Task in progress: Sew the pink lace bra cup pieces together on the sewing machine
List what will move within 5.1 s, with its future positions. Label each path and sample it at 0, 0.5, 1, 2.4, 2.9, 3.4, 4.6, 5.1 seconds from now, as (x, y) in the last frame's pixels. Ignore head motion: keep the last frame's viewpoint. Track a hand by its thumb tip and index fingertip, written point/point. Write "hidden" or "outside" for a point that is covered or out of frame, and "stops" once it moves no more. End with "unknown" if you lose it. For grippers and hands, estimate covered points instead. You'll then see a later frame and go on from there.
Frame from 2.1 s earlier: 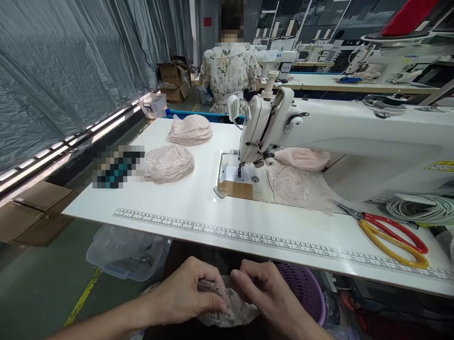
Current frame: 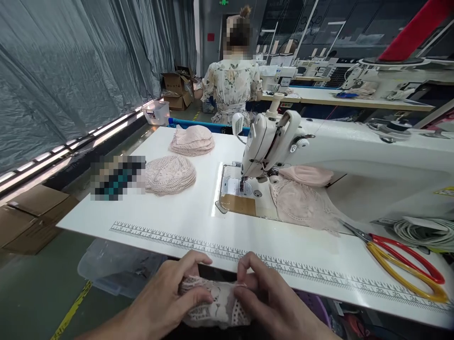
pink lace bra cup piece: (216, 302) (211, 208) (207, 198) (218, 195) (214, 189) (218, 191) (251, 234) (251, 234)
pink lace bra cup piece: (304, 204) (304, 204) (304, 204) (304, 204) (304, 204) (304, 204) (307, 201) (331, 214)
left hand: (206, 287)/(205, 273) (235, 189)/(236, 188) (241, 191)/(245, 196) unknown
right hand: (234, 287)/(241, 287) (258, 198)/(246, 197) (251, 206)/(240, 201) (258, 204)/(244, 197) unknown

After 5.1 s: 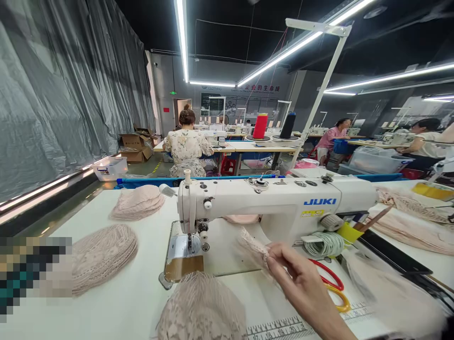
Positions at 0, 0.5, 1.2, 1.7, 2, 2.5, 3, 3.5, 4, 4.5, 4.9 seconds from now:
pink lace bra cup piece: (202, 310) (213, 309) outside outside outside outside outside outside outside outside outside
pink lace bra cup piece: (257, 251) (306, 332) (256, 273) stops
right hand: (270, 254)/(274, 269) (324, 304)/(329, 321) outside outside outside outside outside outside outside outside outside

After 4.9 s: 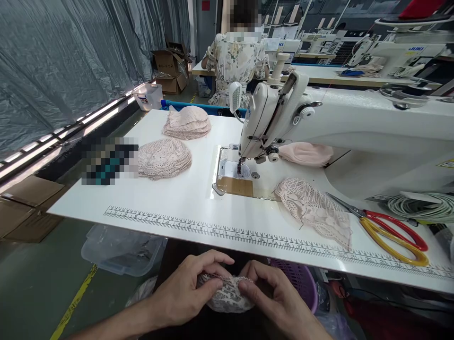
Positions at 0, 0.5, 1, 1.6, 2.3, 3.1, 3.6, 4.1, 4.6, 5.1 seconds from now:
pink lace bra cup piece: (230, 294) (229, 289) (227, 278) (218, 301) (227, 307) (232, 310) (226, 284) (204, 197) (215, 184) (213, 170)
left hand: (222, 279)/(234, 263) (222, 279)/(238, 268) (233, 289)/(233, 278) (225, 286)/(229, 295) (216, 286)/(205, 284) (224, 271)/(208, 272) (222, 253)/(210, 258) (229, 181)/(229, 182) (237, 163)/(236, 167) (239, 172)/(241, 173)
right hand: (238, 278)/(253, 296) (243, 282)/(250, 293) (239, 280)/(236, 286) (237, 300)/(236, 292) outside/(263, 339) (269, 327)/(255, 316) (241, 301)/(250, 309) (244, 199)/(245, 210) (248, 186)/(235, 185) (246, 190)/(236, 182)

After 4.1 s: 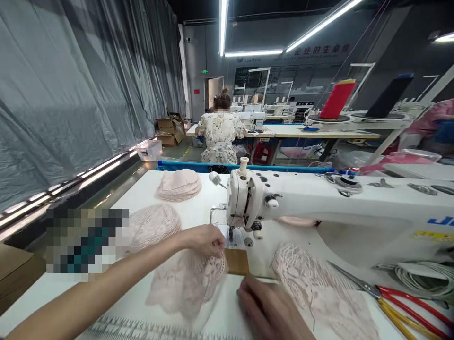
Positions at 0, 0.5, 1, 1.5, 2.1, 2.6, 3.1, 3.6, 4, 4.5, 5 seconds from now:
pink lace bra cup piece: (192, 281) (204, 262) (202, 241) (203, 236) stops
pink lace bra cup piece: (323, 293) (323, 293) (323, 293) (323, 293) (321, 295) (280, 253) (273, 254) stops
left hand: (219, 255)/(220, 257) (226, 230)/(226, 235) (229, 241)/(231, 243) (232, 240)/(234, 248) (239, 251)/(239, 249) (233, 254)/(236, 250) (232, 249)/(234, 252) (234, 251)/(230, 254) (235, 249)/(231, 254) (235, 253)/(233, 252) (231, 250)/(234, 255)
right hand: (235, 287)/(239, 303) (238, 265)/(226, 262) (239, 266)/(228, 254) (242, 262)/(230, 254) (284, 272)/(280, 269) (247, 245)/(236, 241) (245, 245)/(234, 242) (248, 253)/(236, 244) stops

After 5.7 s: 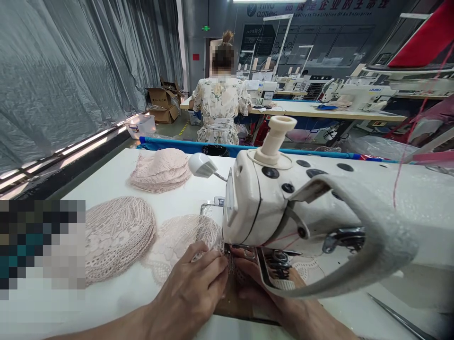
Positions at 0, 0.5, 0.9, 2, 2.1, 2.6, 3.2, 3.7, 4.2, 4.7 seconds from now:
left hand: (229, 277)/(228, 289) (229, 275)/(228, 294) (226, 277)/(231, 292) (226, 275)/(229, 294) (226, 275)/(229, 294) (226, 275)/(229, 294) (228, 277)/(222, 298) (228, 279)/(223, 300) (229, 277)/(227, 295) (230, 281)/(227, 293)

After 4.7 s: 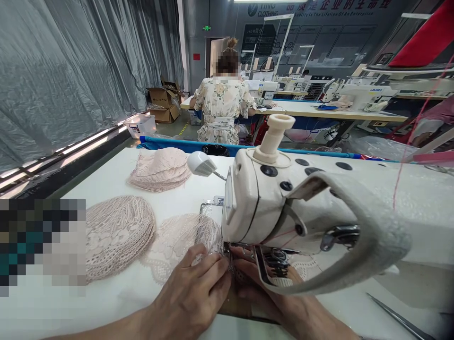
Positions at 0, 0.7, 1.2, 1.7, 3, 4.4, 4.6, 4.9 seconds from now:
left hand: (229, 280)/(226, 292) (224, 275)/(236, 275) (216, 258)/(231, 269) (226, 275)/(231, 281) (225, 277)/(230, 282) (222, 276)/(230, 282) (223, 277)/(230, 284) (227, 280)/(226, 290)
right hand: (242, 283)/(232, 268) (245, 287)/(232, 268) (245, 281)/(229, 263) (239, 277)/(222, 266) (252, 275)/(233, 266) (249, 275)/(230, 266) unknown

